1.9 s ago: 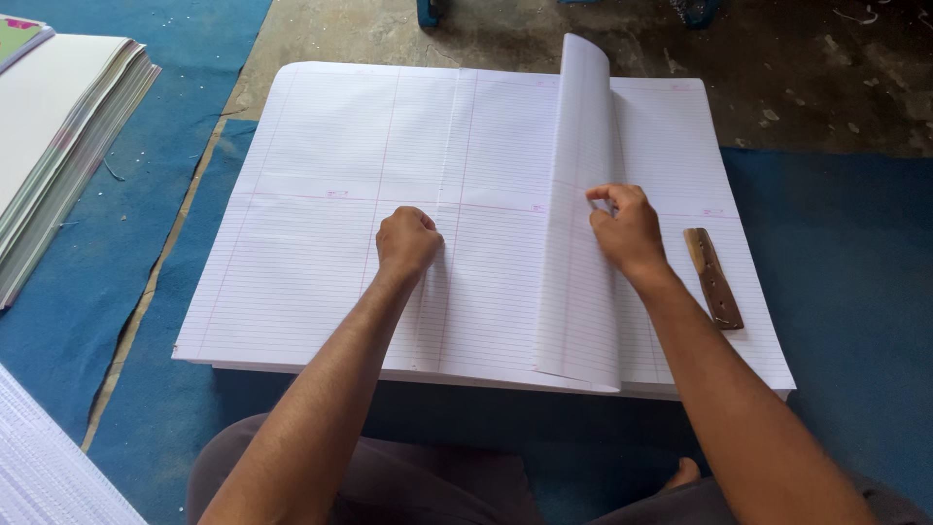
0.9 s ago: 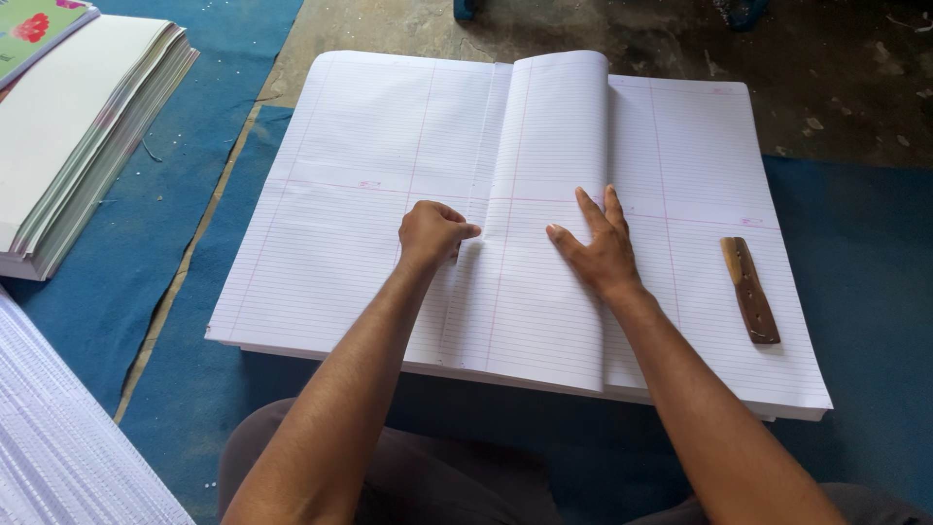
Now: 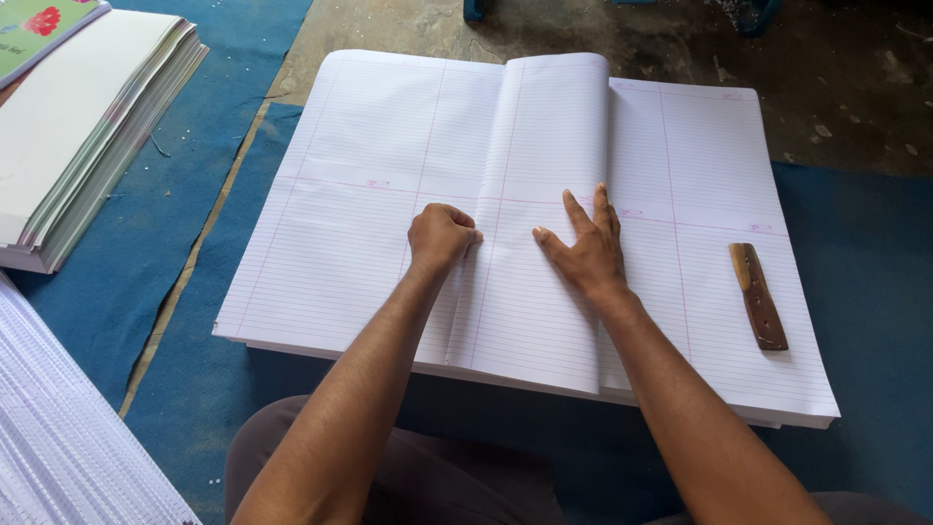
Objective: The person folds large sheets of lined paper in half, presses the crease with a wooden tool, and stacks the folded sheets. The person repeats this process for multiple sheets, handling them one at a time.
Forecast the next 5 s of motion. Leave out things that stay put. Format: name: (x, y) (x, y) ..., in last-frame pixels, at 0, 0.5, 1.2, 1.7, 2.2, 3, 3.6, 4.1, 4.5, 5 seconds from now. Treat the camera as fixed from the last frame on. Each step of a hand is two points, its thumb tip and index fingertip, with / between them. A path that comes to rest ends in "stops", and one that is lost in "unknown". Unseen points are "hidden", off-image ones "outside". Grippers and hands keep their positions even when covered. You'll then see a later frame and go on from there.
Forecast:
brown wooden creasing tool: (758, 296) (758, 296) (758, 296) (758, 296) (755, 296) (615, 235) (599, 267) (602, 234) (599, 193) (595, 162)
left hand: (479, 235)/(473, 233) (478, 236)/(471, 232) (475, 226)/(489, 214) (488, 240)/(490, 239) (498, 266)/(522, 212) (506, 269)/(520, 219) (520, 284)/(523, 200) stops
right hand: (532, 234)/(569, 195) (527, 244)/(562, 199) (527, 243)/(559, 198) (612, 220)/(643, 194) (736, 298)/(754, 286) (627, 243)/(604, 206) (600, 279)/(585, 247) (603, 250)/(591, 218) (602, 210)/(592, 181) (600, 180)/(593, 150)

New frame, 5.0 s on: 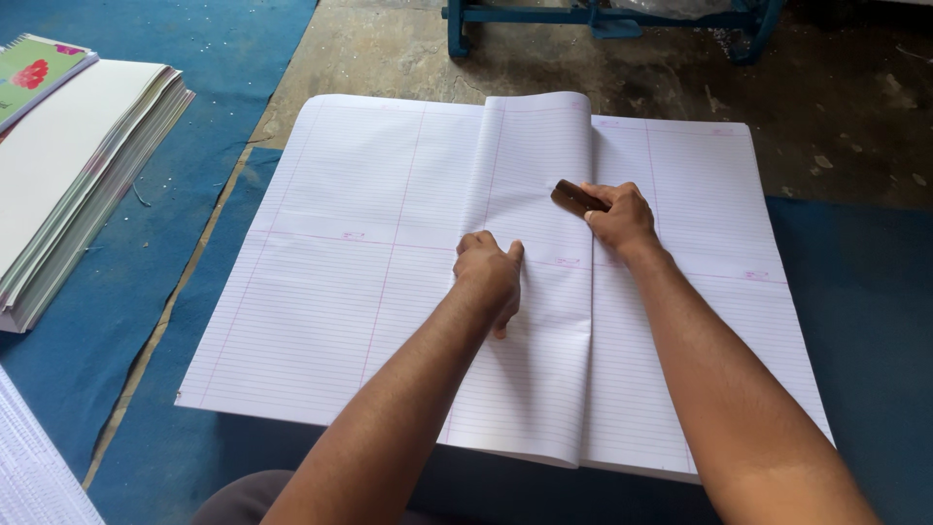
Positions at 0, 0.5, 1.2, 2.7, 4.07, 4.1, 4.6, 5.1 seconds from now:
brown wooden creasing tool: (583, 203) (584, 171) (588, 134) (590, 174) (589, 260) (588, 262) (585, 289) (583, 339)
left hand: (498, 339)/(516, 241) (496, 340)/(516, 242) (494, 347)/(514, 246) (499, 343)/(517, 243) (495, 342)/(527, 283) (495, 342)/(526, 284) (499, 365)/(523, 283) (502, 361)/(522, 278)
right hand: (591, 218)/(583, 187) (593, 192)/(587, 158) (599, 152)/(594, 128) (593, 193)/(594, 161) (592, 272)/(585, 238) (591, 274)/(584, 239) (590, 300)/(581, 264) (585, 345)/(575, 312)

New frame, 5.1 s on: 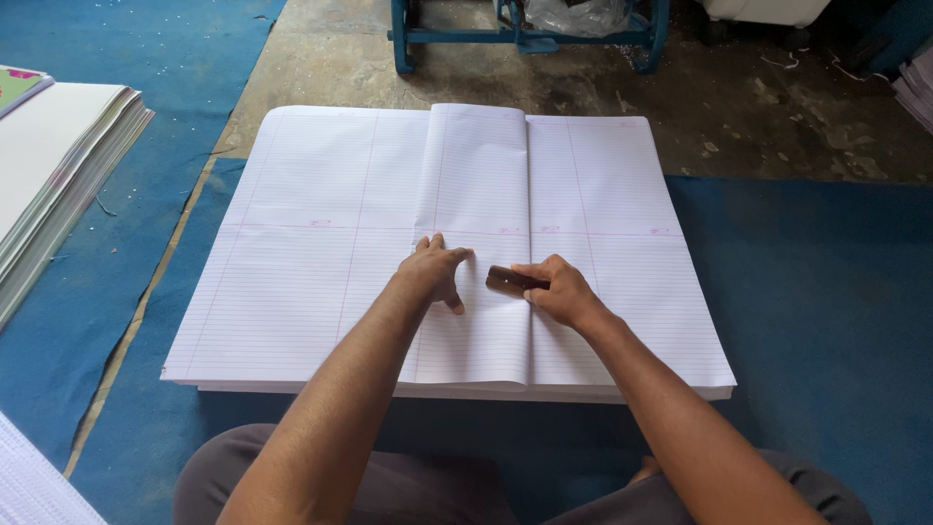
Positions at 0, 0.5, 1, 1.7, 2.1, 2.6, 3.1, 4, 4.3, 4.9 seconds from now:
brown wooden creasing tool: (520, 283) (523, 321) (523, 334) (528, 371) (532, 371) (636, 282) (739, 291) (735, 345) stops
left hand: (458, 318)/(471, 249) (459, 318)/(469, 249) (461, 314)/(460, 250) (461, 312)/(459, 247) (460, 315)/(457, 248) (459, 317)/(457, 248) (460, 318)/(458, 251) (445, 304)/(460, 274) (528, 298)/(506, 270) (515, 268)/(500, 242)
right hand: (525, 296)/(516, 271) (533, 333)/(509, 310) (533, 344)/(507, 321) (545, 377)/(512, 359) (551, 379)/(516, 361) (635, 283)/(624, 251) (743, 292)/(747, 265) (748, 286)/(740, 287) (705, 255)/(702, 254) (625, 269)/(624, 260)

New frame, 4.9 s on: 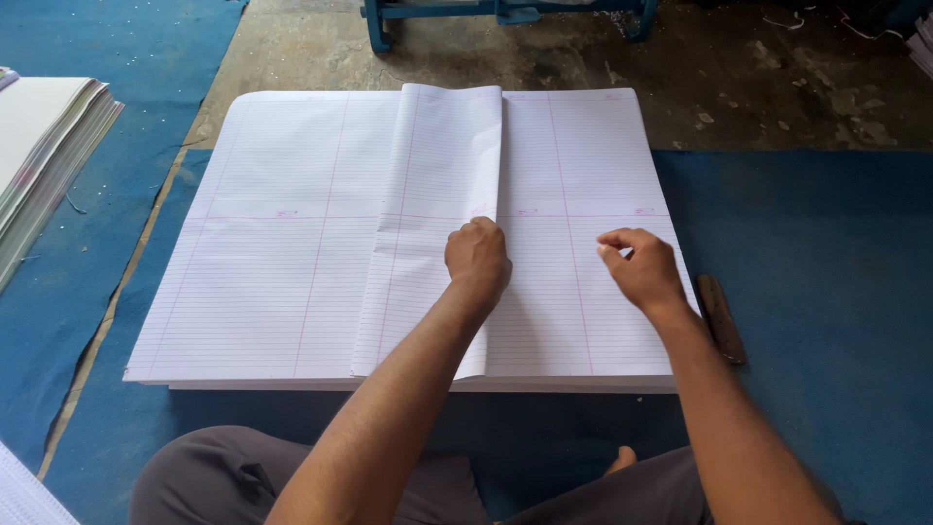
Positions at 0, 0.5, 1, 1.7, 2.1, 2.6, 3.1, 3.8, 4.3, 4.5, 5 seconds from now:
folded bundle of lined paper: (437, 225) (451, 219) (493, 199) (427, 235) (428, 249) (403, 252) (256, 248) outside outside outside outside
left hand: (490, 254)/(474, 228) (491, 213)/(489, 220) (492, 166)/(497, 172) (385, 231)/(398, 235) (389, 269)/(391, 266) (366, 265)/(341, 249) (228, 248)/(221, 236) outside outside outside outside
right hand: (602, 250)/(601, 241) (538, 266)/(541, 263) (541, 248)/(522, 277) (494, 279)/(493, 291) (490, 290)/(497, 287) (455, 300)/(460, 277) (360, 294)/(369, 261) (84, 345)/(99, 295) outside outside outside

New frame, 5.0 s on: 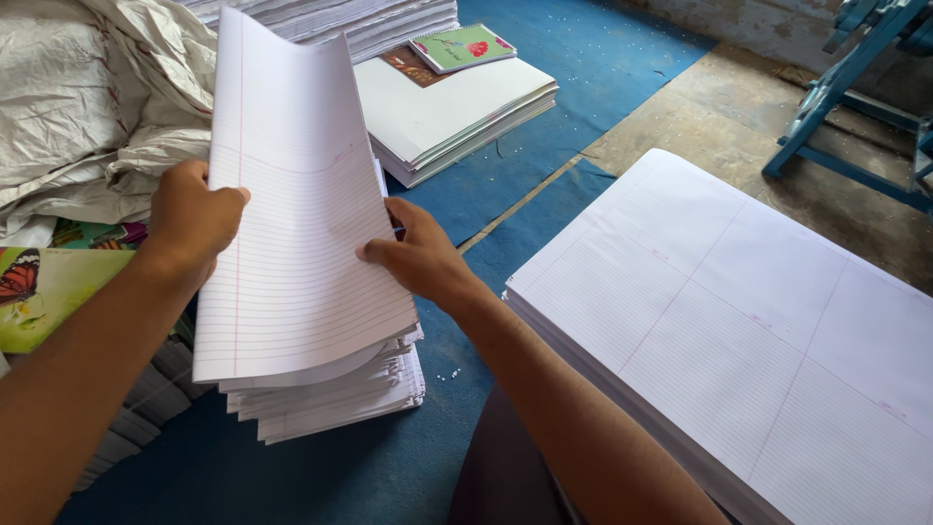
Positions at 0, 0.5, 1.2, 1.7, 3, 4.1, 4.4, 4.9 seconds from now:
folded bundle of lined paper: (296, 207) (302, 228) (307, 219) (307, 219) hidden hidden hidden hidden
left hand: (243, 196)/(233, 190) (252, 222)/(238, 218) (267, 202)/(243, 170) (479, 159)/(484, 161) (772, 353)/(806, 336) outside outside outside
right hand: (360, 250)/(375, 214) (359, 266)/(379, 222) (371, 234)/(397, 213) (546, 221)/(543, 251) (927, 454)/(918, 473) outside outside outside

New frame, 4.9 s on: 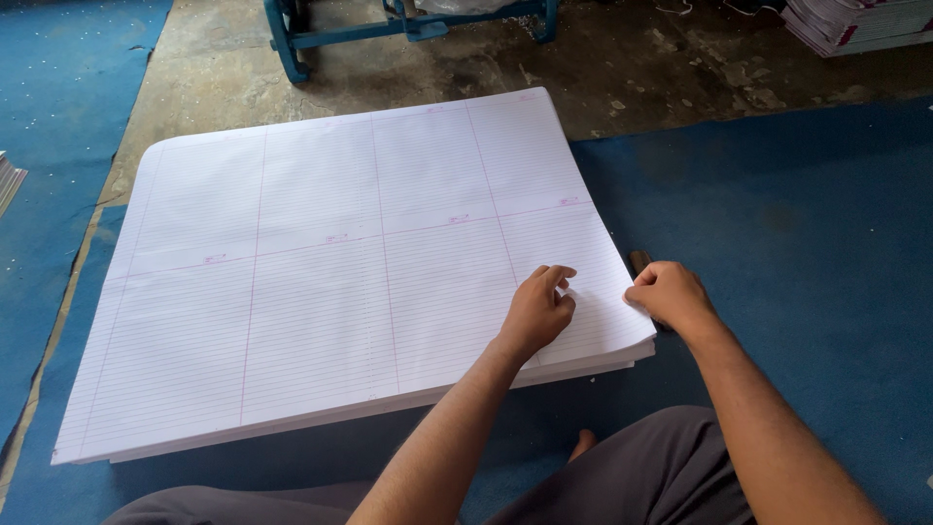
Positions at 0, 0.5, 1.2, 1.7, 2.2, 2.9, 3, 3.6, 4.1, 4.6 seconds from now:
left hand: (565, 300)/(572, 276) (628, 331)/(599, 304) (613, 292)/(600, 300) (602, 283)/(598, 297) (595, 265)/(586, 278) (582, 254)/(572, 240) (575, 239)/(567, 233) (534, 207)/(533, 217) (509, 199)/(520, 206) (505, 199)/(522, 204)
right hand: (623, 298)/(634, 293) (619, 258)/(617, 270) (606, 264)/(617, 276) (611, 257)/(617, 267) (624, 297)/(626, 310) (644, 327)/(653, 348) (633, 325)/(652, 346) (627, 344)/(638, 349) (625, 349)/(652, 358) (626, 344)/(655, 352)

